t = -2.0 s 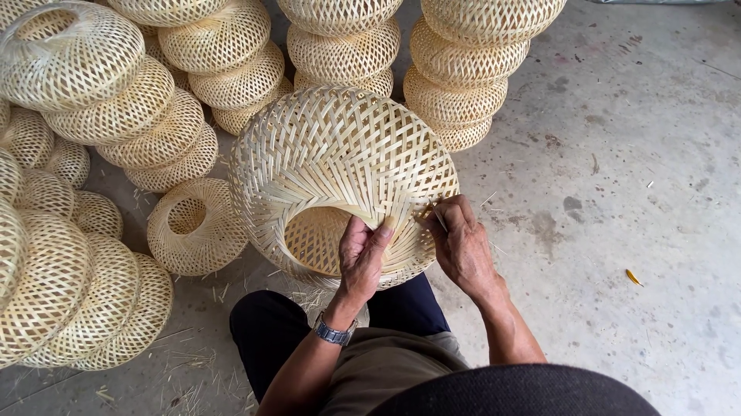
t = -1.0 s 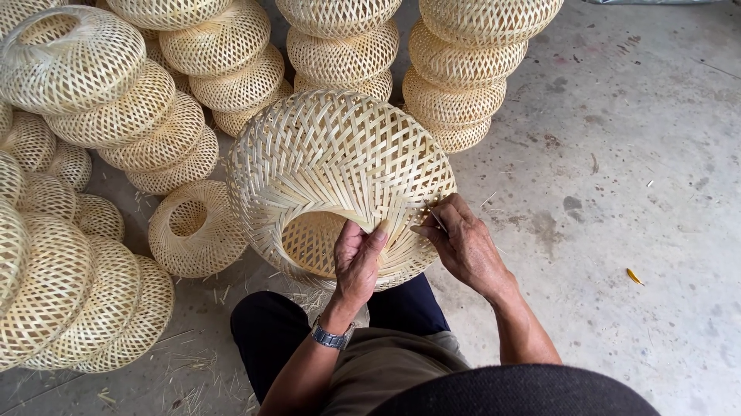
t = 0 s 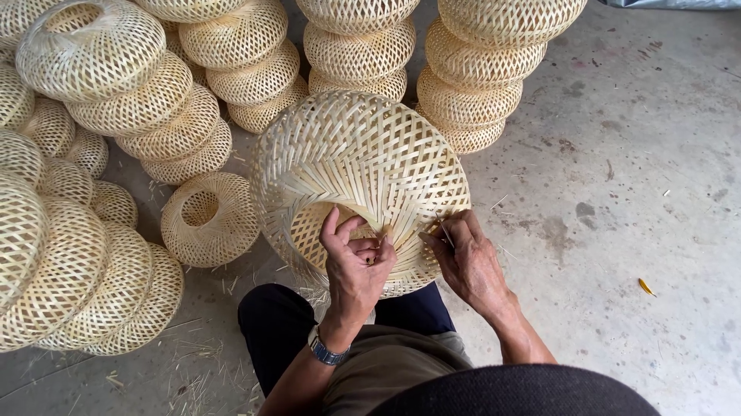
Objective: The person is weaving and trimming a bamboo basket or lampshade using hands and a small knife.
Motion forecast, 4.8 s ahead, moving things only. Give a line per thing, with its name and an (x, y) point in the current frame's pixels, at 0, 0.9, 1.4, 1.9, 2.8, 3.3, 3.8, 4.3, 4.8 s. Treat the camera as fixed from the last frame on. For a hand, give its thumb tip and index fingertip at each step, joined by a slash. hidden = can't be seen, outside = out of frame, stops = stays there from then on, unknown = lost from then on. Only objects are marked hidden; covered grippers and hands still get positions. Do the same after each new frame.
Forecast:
small wooden-handled knife: (449, 238) (442, 248) (440, 247) (434, 245) (431, 244) (430, 243) (447, 249) (444, 246) (432, 258)
left hand: (383, 242)/(333, 210) (363, 233)/(341, 201) (382, 237)/(359, 186) (380, 229)/(349, 196) (373, 232)/(345, 199) (373, 232)/(346, 197) (371, 227)/(344, 197) stops
right hand: (429, 240)/(442, 233) (423, 250)/(436, 244) (425, 248)/(435, 242) (421, 248)/(430, 237) (419, 248)/(429, 238) (418, 246)/(426, 237) (417, 244)/(426, 237) (415, 243)/(425, 236) (419, 250)/(414, 230)

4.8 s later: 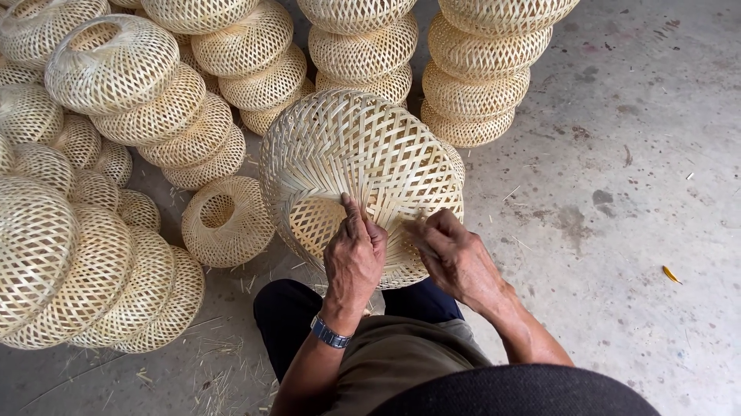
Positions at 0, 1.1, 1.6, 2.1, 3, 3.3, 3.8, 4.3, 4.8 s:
woven bamboo lampshade: (361, 188) (347, 196) (350, 195) (352, 196) (344, 200) (345, 201) (347, 194) (349, 193) (356, 190)
small wooden-handled knife: (433, 253) (446, 257) (440, 257) (444, 255) (441, 256) (429, 260) (458, 226) (451, 231) (461, 226)
left hand: (369, 222)/(344, 195) (369, 232)/(328, 208) (374, 232)/(317, 204) (376, 234)/(309, 206) (371, 230)/(371, 231) (375, 228)/(369, 211) (374, 224)/(365, 194) (386, 217)/(366, 193) (400, 234)/(383, 199)
right hand: (420, 246)/(414, 225) (402, 264)/(381, 219) (405, 261)/(389, 219) (402, 256)/(391, 215) (397, 263)/(389, 221) (406, 261)/(391, 222) (428, 224)/(434, 195) (425, 231)/(426, 202) (408, 247)/(387, 207)

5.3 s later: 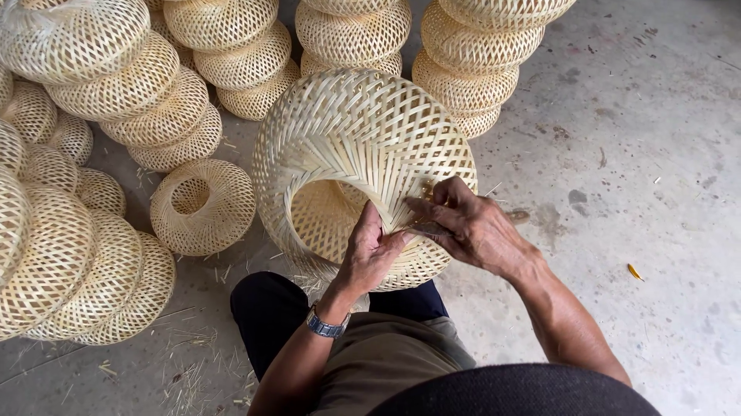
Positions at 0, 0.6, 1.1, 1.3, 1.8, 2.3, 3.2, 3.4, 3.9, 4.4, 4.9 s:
woven bamboo lampshade: (365, 178) (371, 185) (372, 185) (372, 187) (367, 188) (368, 172) (328, 162) (326, 170) (339, 206) (340, 215) (347, 207)
small wooden-handled knife: (465, 224) (454, 226) (470, 227) (471, 226) (474, 224) (488, 255) (488, 240) (488, 236) (487, 235) (503, 233) (481, 262)
left hand: (406, 232)/(396, 189) (406, 235)/(404, 193) (397, 219)/(404, 208) (400, 224)/(398, 216) (399, 222)/(391, 210) (394, 222)/(380, 218) (368, 219)/(362, 197) (360, 217)/(354, 185) (358, 232)/(359, 205) (356, 231)/(360, 204) (349, 223)/(351, 189)
right hand: (427, 234)/(412, 199) (423, 236)/(413, 206) (432, 242)/(414, 214) (437, 235)/(428, 220) (436, 226)/(456, 184) (456, 241)/(466, 198) (420, 232)/(412, 186) (426, 230)/(403, 196) (436, 241)/(398, 223) (447, 233)/(403, 220) (461, 219)/(458, 199)

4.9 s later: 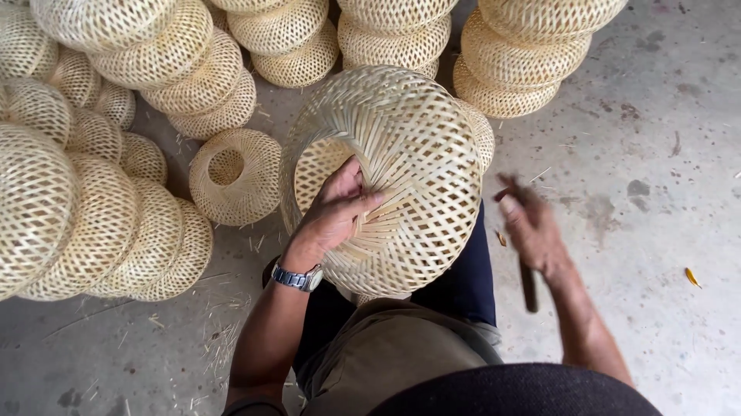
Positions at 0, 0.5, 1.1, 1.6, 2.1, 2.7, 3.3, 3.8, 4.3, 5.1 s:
woven bamboo lampshade: (382, 179) (418, 166) (418, 167) (409, 165) (401, 169) (396, 173) (393, 176) stops
small wooden-handled knife: (522, 248) (524, 240) (529, 232) (541, 233) (478, 244) (474, 242) (473, 234) (475, 228) stops
left hand: (383, 197)/(388, 160) (414, 201)/(400, 157) (423, 198)/(416, 177) (410, 192)/(405, 166) (404, 185)/(403, 165) (397, 184)/(392, 158) (396, 186)/(393, 164) (397, 186)/(396, 164) (399, 188)/(398, 165) (402, 192)/(405, 178)
right hand: (506, 202)/(505, 178) (493, 214)/(509, 163) (502, 210)/(510, 163) (515, 200)/(536, 173) (449, 238)/(452, 215) (440, 234)/(452, 208) (442, 230)/(450, 202) (441, 227)/(459, 197) (439, 227)/(458, 194) (434, 227)/(449, 190)

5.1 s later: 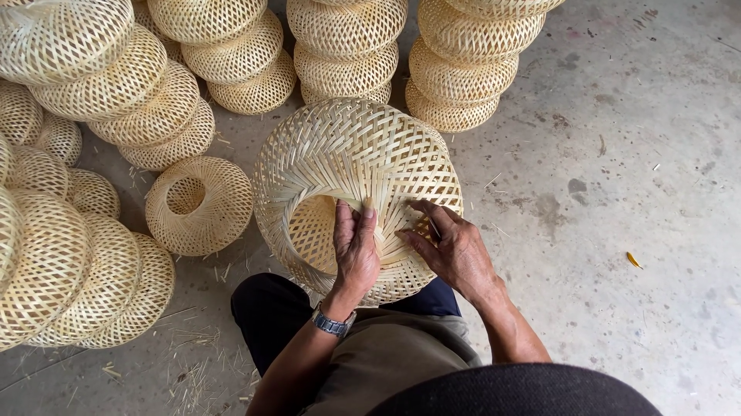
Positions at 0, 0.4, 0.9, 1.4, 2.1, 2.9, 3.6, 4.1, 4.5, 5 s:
woven bamboo lampshade: (358, 199) (360, 198) (364, 193) (362, 195) (356, 190) (353, 190) (352, 198) (355, 183) (359, 175) (354, 190)
small wooden-handled knife: (437, 231) (441, 232) (445, 232) (441, 229) (438, 237) hidden hidden hidden (482, 244) (471, 245)
left hand: (367, 211)/(368, 198) (368, 214)/(367, 196) (372, 219)/(368, 194) (377, 223)/(376, 202) (373, 211)/(375, 207) (374, 221)/(380, 211) (373, 224)/(378, 206) (372, 223)/(376, 199) (376, 206)/(374, 206) (390, 203)/(379, 171)
right hand: (401, 239)/(411, 203) (403, 246)/(413, 209) (409, 242)/(417, 209) (407, 237)/(415, 199) (405, 248)/(414, 213) (414, 244)/(424, 209) (413, 244)/(420, 208) (415, 250)/(423, 215) (444, 216)/(466, 185) (433, 213)/(448, 186)

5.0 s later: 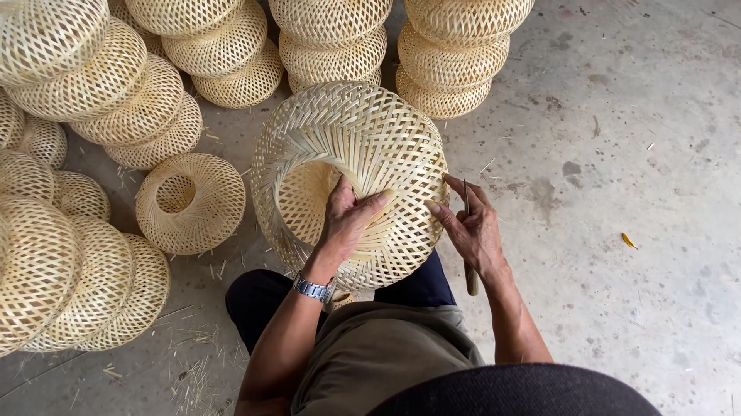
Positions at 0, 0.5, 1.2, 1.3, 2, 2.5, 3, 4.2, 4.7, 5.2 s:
woven bamboo lampshade: (350, 185) (348, 185) (348, 187) (348, 186) (350, 183) (363, 166) (372, 172) (343, 159) (335, 174) (325, 187)
small wooden-handled knife: (469, 238) (440, 231) (441, 228) (441, 228) (438, 232) (468, 220) (470, 208) (497, 233) (495, 221) (490, 212)
left hand: (385, 197)/(375, 165) (382, 198)/(367, 157) (382, 200)/(369, 160) (382, 201)/(370, 161) (379, 205)/(369, 168) (384, 190)/(375, 160) (378, 185)/(377, 159) (361, 189)/(354, 165) (346, 191)/(341, 165) (328, 193)/(327, 171)
right hand: (430, 206)/(445, 178) (404, 234)/(410, 205) (405, 232)/(413, 205) (404, 232)/(412, 203) (405, 237)/(412, 208) (435, 213)/(452, 187) (447, 202)/(436, 181) (439, 219)/(449, 168) (433, 216)/(406, 186) (435, 199)/(405, 183)

